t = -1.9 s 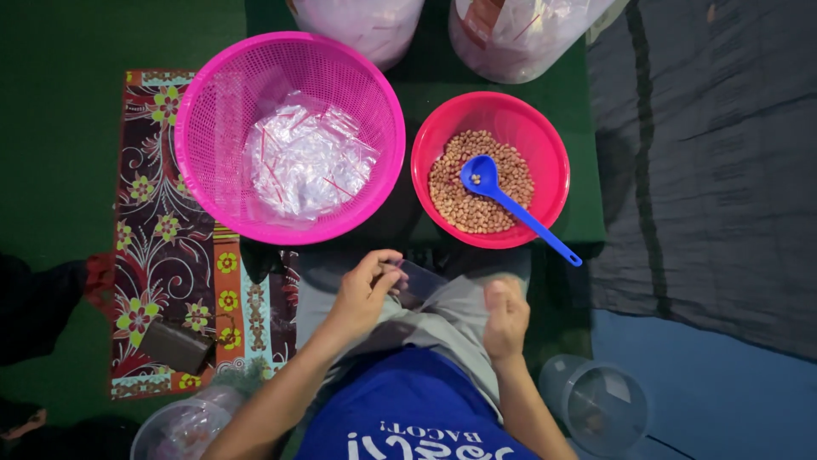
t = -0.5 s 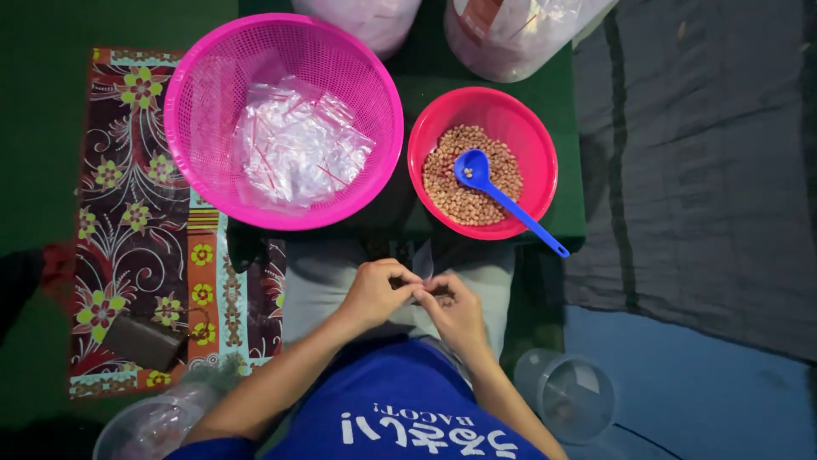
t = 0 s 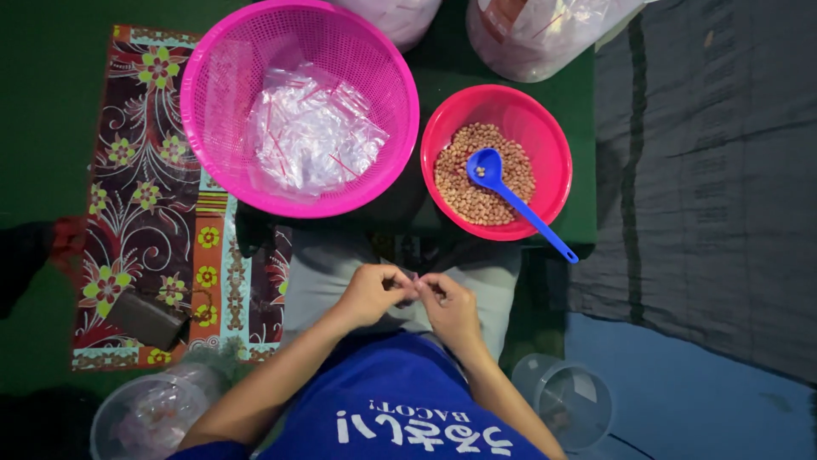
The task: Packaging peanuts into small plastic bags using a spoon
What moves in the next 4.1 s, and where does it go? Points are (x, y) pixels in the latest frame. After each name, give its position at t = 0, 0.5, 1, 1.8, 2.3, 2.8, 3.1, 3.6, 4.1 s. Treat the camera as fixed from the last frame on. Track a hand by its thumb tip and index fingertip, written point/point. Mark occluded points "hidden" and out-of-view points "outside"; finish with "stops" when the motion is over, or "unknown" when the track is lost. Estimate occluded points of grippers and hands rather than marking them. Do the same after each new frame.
blue plastic spoon: (513, 199) (513, 199) (510, 195) (491, 182) (559, 182) (500, 174) (503, 172) (514, 193) (517, 188)
small clear zip bag: (415, 280) (428, 290) (427, 276) (413, 248) (450, 155) (453, 149) (452, 150) (457, 170) (482, 260)
left hand: (414, 297)/(413, 290) (411, 294)/(423, 290) (423, 290)/(422, 282) (397, 257)/(399, 246) (445, 161)/(444, 160) (448, 158)/(452, 118) (450, 157)/(448, 124) (456, 178)/(452, 167) (477, 263)/(478, 255)
right hand: (418, 284)/(418, 283) (438, 289)/(434, 287) (543, 255)/(563, 239) (533, 209)/(522, 198) (635, 229)/(620, 214) (537, 252)/(537, 234) (533, 252)/(535, 233) (566, 233)/(560, 217) (471, 269)/(500, 242)

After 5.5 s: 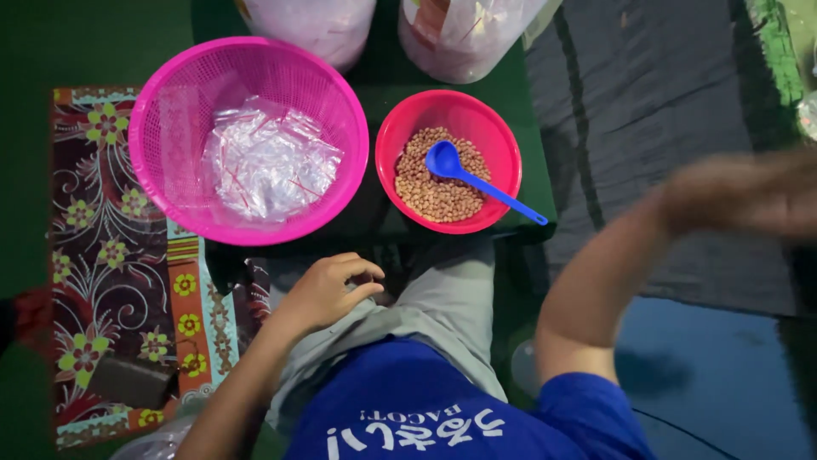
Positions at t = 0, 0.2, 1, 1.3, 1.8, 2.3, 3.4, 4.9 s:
small clear zip bag: hidden hidden hidden hidden (394, 295) (413, 282) (396, 287) hidden
left hand: (380, 287)/(382, 278) (378, 299)/(380, 288) (301, 161)/(306, 133) (290, 151)/(297, 158) (380, 285)/(387, 283) (397, 298)/(394, 293) (390, 288)/(391, 282) (399, 317)/(390, 321)
right hand: (783, 168)/outside (618, 3)/outside (437, 287)/(435, 287) (425, 294)/(423, 293) (367, 306)/(389, 258) (413, 281)/(413, 278) (394, 295)/(400, 288) (481, 262)/(487, 264)

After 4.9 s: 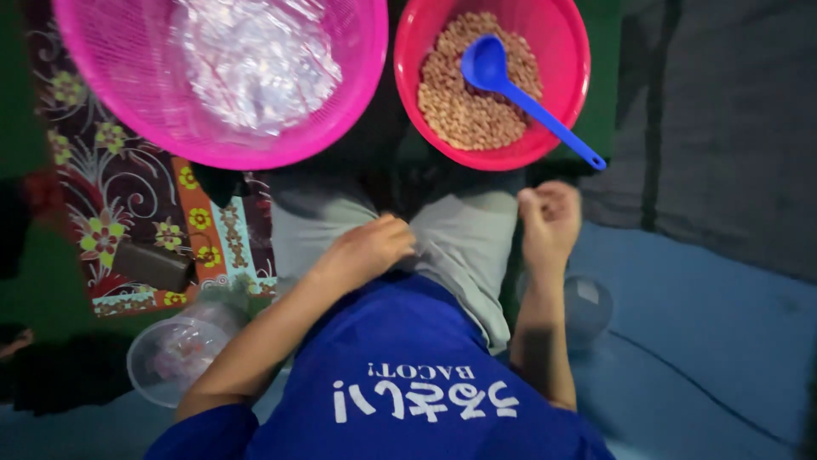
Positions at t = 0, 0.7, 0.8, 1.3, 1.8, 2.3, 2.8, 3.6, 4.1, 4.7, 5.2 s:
blue plastic spoon: (525, 101) (491, 62) (477, 73) (524, 96) (550, 79) (532, 83) (544, 79) (524, 96) stops
small clear zip bag: hidden (389, 216) (378, 196) (398, 91) (441, 69) (438, 73) (443, 68) (449, 211) (420, 232) (591, 170) outside
left hand: (412, 252)/(402, 254) (373, 228)/(367, 236) (374, 217)/(367, 203) (391, 99)/(370, 100) (432, 68)/(411, 65) (443, 68)/(416, 62) (446, 74)/(431, 64) (444, 220)/(462, 191) (416, 224)/(416, 223) outside/(567, 449) unknown
right hand: (514, 196)/(521, 200) (552, 110)/(544, 87) (527, 125)/(519, 101) (607, 146)/(592, 126) (648, 171)/(642, 140) (607, 167)/(597, 141) (634, 146)/(621, 123) (440, 224)/(449, 217) (424, 226)/(426, 229) (604, 181)/(602, 179) outside

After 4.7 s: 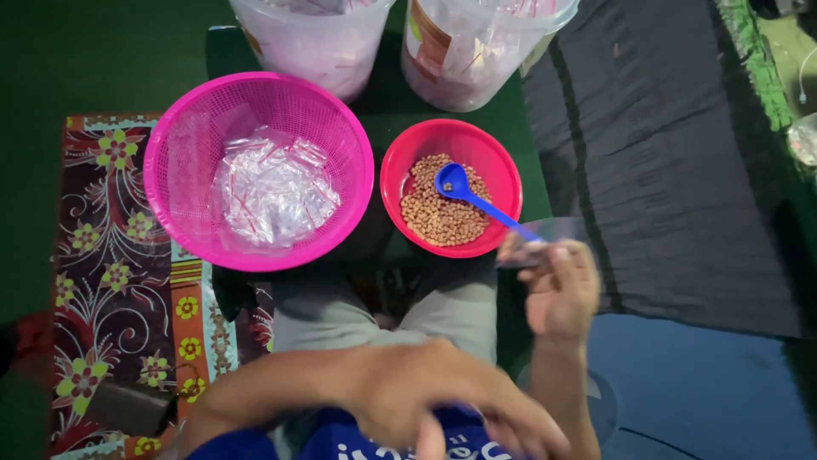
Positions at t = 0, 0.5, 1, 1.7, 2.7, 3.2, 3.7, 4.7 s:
small clear zip bag: (536, 245) (764, 246) hidden hidden hidden hidden hidden hidden
small clear zip bag: hidden hidden hidden hidden (343, 251) (394, 310) (407, 300) (397, 303)
right hand: (547, 252)/(546, 250) (740, 263)/(745, 263) (533, 41)/(550, 13) (416, 344)/(409, 328) (391, 336)/(398, 296) (395, 312)/(399, 304) (405, 312)/(414, 307) (402, 312)/(403, 312)

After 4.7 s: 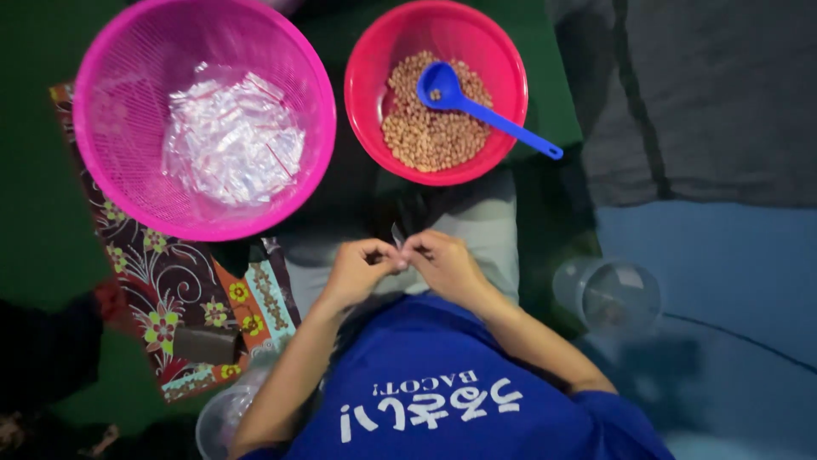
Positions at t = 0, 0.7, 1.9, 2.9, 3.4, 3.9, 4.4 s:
blue plastic spoon: (479, 111) (479, 111) (441, 130) (493, 123) (449, 114) (488, 109) (470, 123)
small clear zip bag: (398, 240) (418, 256) (362, 181) (372, 112) (387, 111) (391, 112) (408, 152)
left hand: (405, 265)/(402, 258) (408, 285)/(403, 273) (343, 192)/(340, 183) (368, 126)/(358, 128) (382, 116)/(369, 104) (386, 116)/(375, 121) (395, 157)/(398, 155)
right hand: (403, 252)/(404, 251) (431, 267)/(440, 268) (491, 148)/(474, 136) (574, 149)/(549, 132) (510, 179)/(499, 154) (559, 154)/(545, 133) (527, 163)/(556, 134)

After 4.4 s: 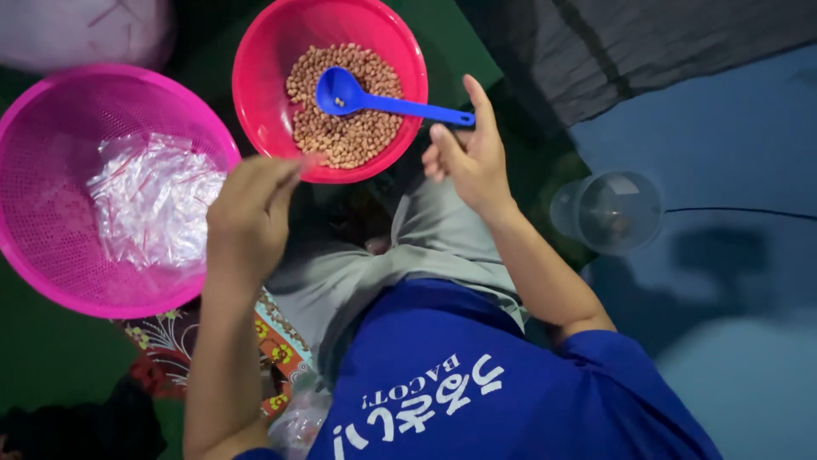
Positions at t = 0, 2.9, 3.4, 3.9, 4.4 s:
small clear zip bag: hidden hidden (336, 267) (364, 248) (363, 268)
right hand: (441, 126)/(463, 85) (371, 273)/(363, 270) (356, 285)/(361, 269) (364, 256)/(369, 254) (372, 268)/(373, 263)

